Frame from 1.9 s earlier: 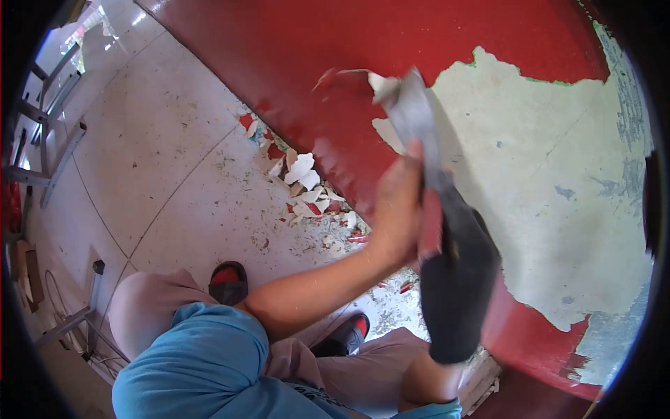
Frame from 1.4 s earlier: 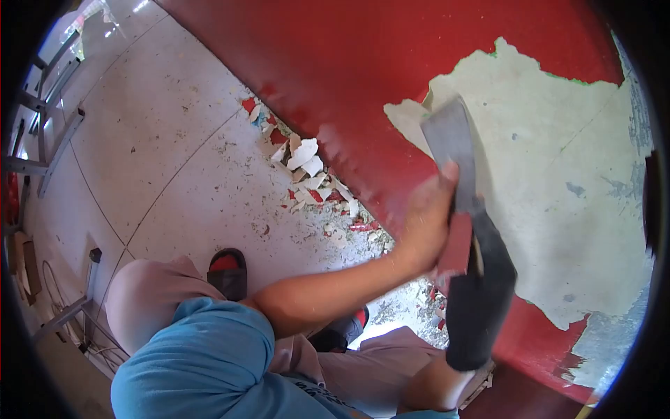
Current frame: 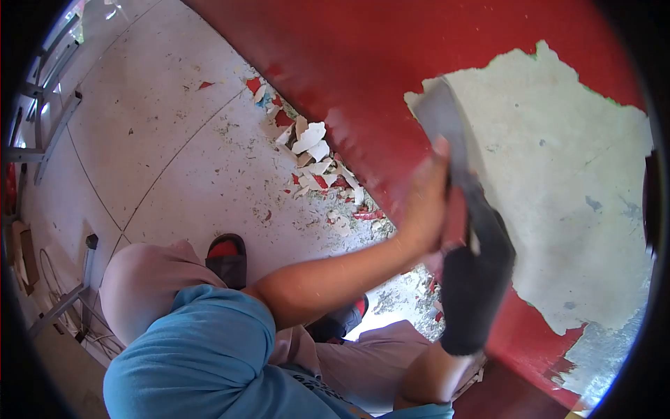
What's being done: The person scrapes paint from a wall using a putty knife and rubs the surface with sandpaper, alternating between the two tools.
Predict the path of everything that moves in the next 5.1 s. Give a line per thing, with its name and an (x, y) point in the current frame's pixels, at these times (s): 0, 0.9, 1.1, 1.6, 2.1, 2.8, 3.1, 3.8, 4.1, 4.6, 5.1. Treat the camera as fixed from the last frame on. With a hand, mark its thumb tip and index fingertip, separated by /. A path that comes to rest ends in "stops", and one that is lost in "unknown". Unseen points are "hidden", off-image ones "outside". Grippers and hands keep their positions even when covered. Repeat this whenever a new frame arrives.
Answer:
metal putty knife: (451, 147) (425, 134) (480, 175) (456, 152) (458, 151) (441, 151) (443, 145) (449, 139) (444, 152) (447, 87) (441, 121)
reddish-brown sandpaper: (454, 220) (429, 205) (468, 252) (443, 216) (437, 221) (411, 209) (410, 202) (421, 200) (422, 210) (420, 160) (402, 184)
left hand: (438, 141)/(468, 164) (413, 132)/(439, 156) (461, 158)/(480, 196) (437, 132)/(472, 174) (441, 133)/(473, 176) (430, 131)/(453, 162) (431, 123)/(448, 155) (440, 115)/(454, 147) (436, 131)/(450, 156) (438, 75)/(445, 108) (432, 103)/(440, 136)
right hand: (463, 223)/(470, 185) (440, 212)/(443, 164) (491, 244)/(497, 218) (466, 220)/(471, 196) (464, 234)/(477, 191) (423, 213)/(452, 176) (422, 205)/(456, 164) (424, 209)/(453, 161) (424, 216)/(451, 169) (412, 184)/(442, 127) (399, 186)/(435, 155)

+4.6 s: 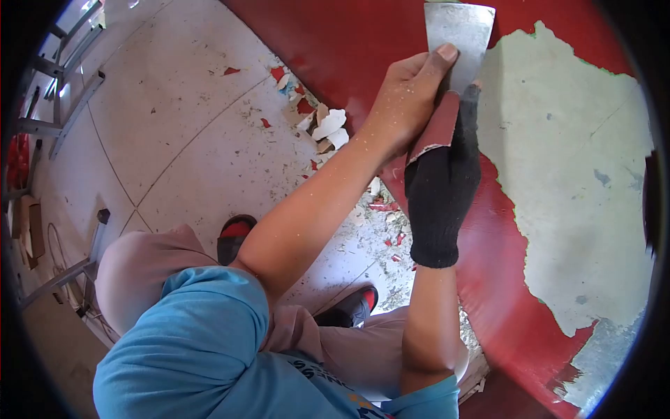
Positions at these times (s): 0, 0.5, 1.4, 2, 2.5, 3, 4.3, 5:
metal putty knife: (461, 65) (456, 99) (484, 127) (492, 115) (494, 123) (505, 104) (521, 83) outside
reddish-brown sandpaper: (438, 131) (420, 154) (431, 164) (447, 155) (451, 168) (463, 154) (480, 148) (465, 90)
left hand: (452, 50)/(460, 87) (448, 79)/(455, 113) (478, 100)/(474, 129) (488, 85)/(485, 113) (493, 86)/(494, 115) (493, 75)/(490, 101) (516, 60)/(510, 84) (476, 2)/(489, 43)
right hand: (430, 154)/(457, 103) (417, 157)/(451, 132) (435, 193)/(472, 159) (450, 178)/(490, 140) (452, 189)/(489, 150) (463, 176)/(491, 134) (488, 153)/(523, 111) (468, 96)/(483, 59)

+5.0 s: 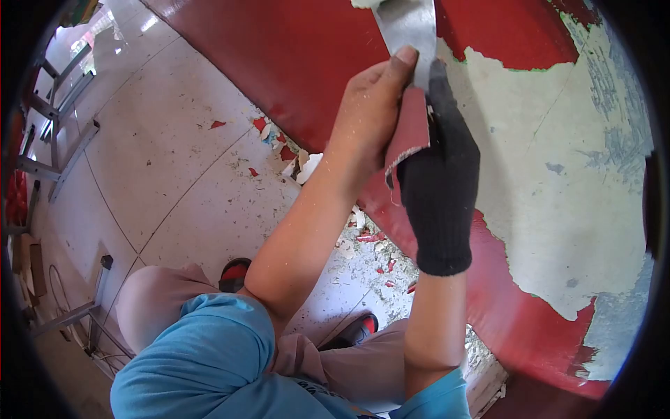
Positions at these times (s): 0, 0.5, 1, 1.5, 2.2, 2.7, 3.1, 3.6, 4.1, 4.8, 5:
metal putty knife: (417, 44) (420, 141) (470, 131) (471, 127) (459, 117) (464, 116) (471, 122) (457, 110) (445, 85) (407, 61) (456, 108)
reddish-brown sandpaper: (409, 128) (367, 133) (439, 191) (455, 191) (450, 177) (449, 180) (459, 191) (445, 177) (430, 150) (418, 140) (441, 184)
left hand: (407, 50)/(427, 80) (304, 74)/(358, 74) (448, 105)/(474, 133) (434, 108)/(458, 134) (425, 99)/(450, 118) (432, 99)/(454, 135) (439, 108)/(462, 137) (422, 89)/(446, 125) (410, 62)/(450, 96) (384, 61)/(418, 96) (425, 91)/(448, 135)
right hand: (409, 134)/(422, 96) (444, 214)/(449, 161) (482, 212)/(490, 166) (483, 206)/(492, 160) (463, 189)/(466, 140) (473, 198)/(479, 169) (474, 193)/(480, 150) (465, 190)/(472, 147) (444, 171)/(457, 136) (403, 126)/(418, 83) (442, 187)/(465, 155)

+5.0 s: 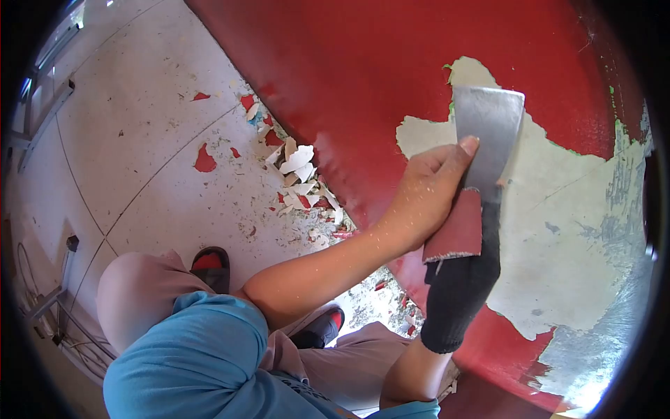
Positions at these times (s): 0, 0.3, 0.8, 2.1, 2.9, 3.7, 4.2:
metal putty knife: (487, 155) (497, 175) (498, 182) (504, 146) (485, 91) (492, 162) (504, 197)
reddish-brown sandpaper: (456, 228) (454, 244) (442, 238) (459, 207) (452, 182) (459, 228) (468, 254)
left hand: (466, 133)/(472, 179) (483, 165)/(480, 191) (485, 158)/(455, 196) (490, 124)/(455, 162) (469, 95)/(458, 136) (472, 139)/(486, 163) (488, 168)/(492, 205)
right hand: (453, 227)/(478, 196) (452, 245)/(480, 215) (452, 240)/(468, 212) (450, 213)/(480, 180) (463, 170)/(484, 129) (485, 239)/(499, 201) (483, 266)/(497, 231)

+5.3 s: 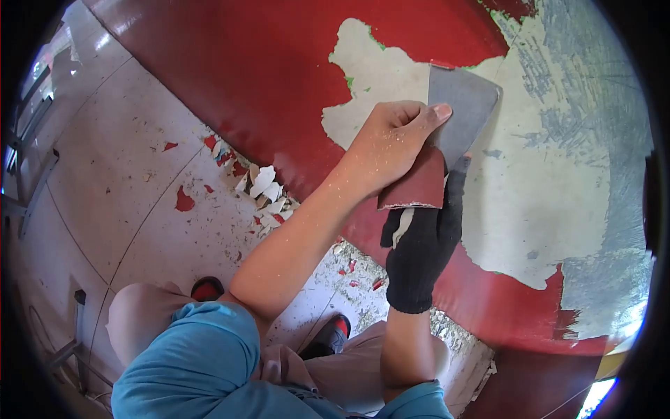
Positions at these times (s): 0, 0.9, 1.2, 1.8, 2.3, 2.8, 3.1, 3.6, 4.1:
metal putty knife: (457, 128) (485, 118) (463, 142) (461, 94) (447, 140) (469, 137) (466, 134) (467, 129) (458, 134)
reddish-brown sandpaper: (417, 183) (449, 179) (422, 201) (435, 155) (412, 186) (427, 196) (418, 188) (423, 182) (416, 189)
left hand: (444, 109)/(428, 145) (476, 98)/(452, 131) (447, 127)/(433, 157) (443, 72)/(440, 107) (404, 96)/(420, 138) (458, 116)/(450, 148) (451, 110)/(444, 138) (453, 105)/(446, 127) (443, 111)/(435, 133)
right hand: (422, 201)/(445, 164) (453, 199)/(485, 155) (425, 211)/(432, 182) (448, 167)/(459, 125) (436, 211)/(452, 171) (422, 225)/(423, 196) (421, 214)/(446, 165) (431, 202)/(460, 160) (422, 205)/(451, 165)

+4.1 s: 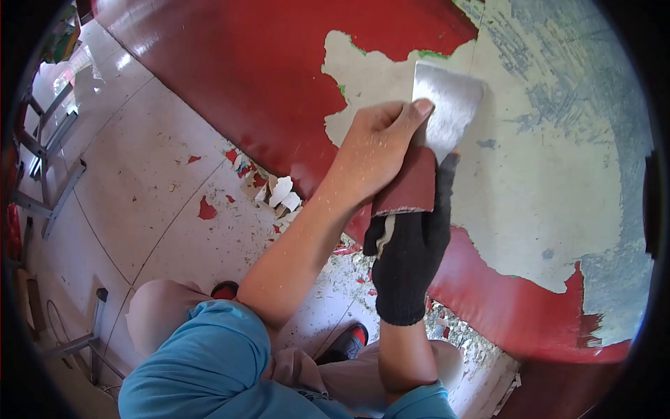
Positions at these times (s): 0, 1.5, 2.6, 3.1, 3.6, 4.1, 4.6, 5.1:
metal putty knife: (444, 126) (459, 111) (468, 111) (448, 112) (418, 105) (472, 249) (484, 269) (482, 270)
reddish-brown sandpaper: (408, 185) (427, 168) (434, 167) (415, 175) (395, 163) (399, 233) (419, 255) (415, 255)
left hand: (425, 105)/(425, 129) (436, 84)/(426, 128) (446, 87)/(439, 118) (437, 93)/(427, 118) (389, 75)/(403, 108) (454, 185)/(451, 186) (481, 226)/(474, 221) (474, 230)/(469, 230)
right hand: (408, 198)/(442, 159) (439, 183)/(462, 145) (428, 190)/(453, 146) (414, 189)/(433, 151) (422, 191)/(439, 136) (464, 295)/(475, 261) (482, 311)/(471, 298) (483, 309)/(468, 309)

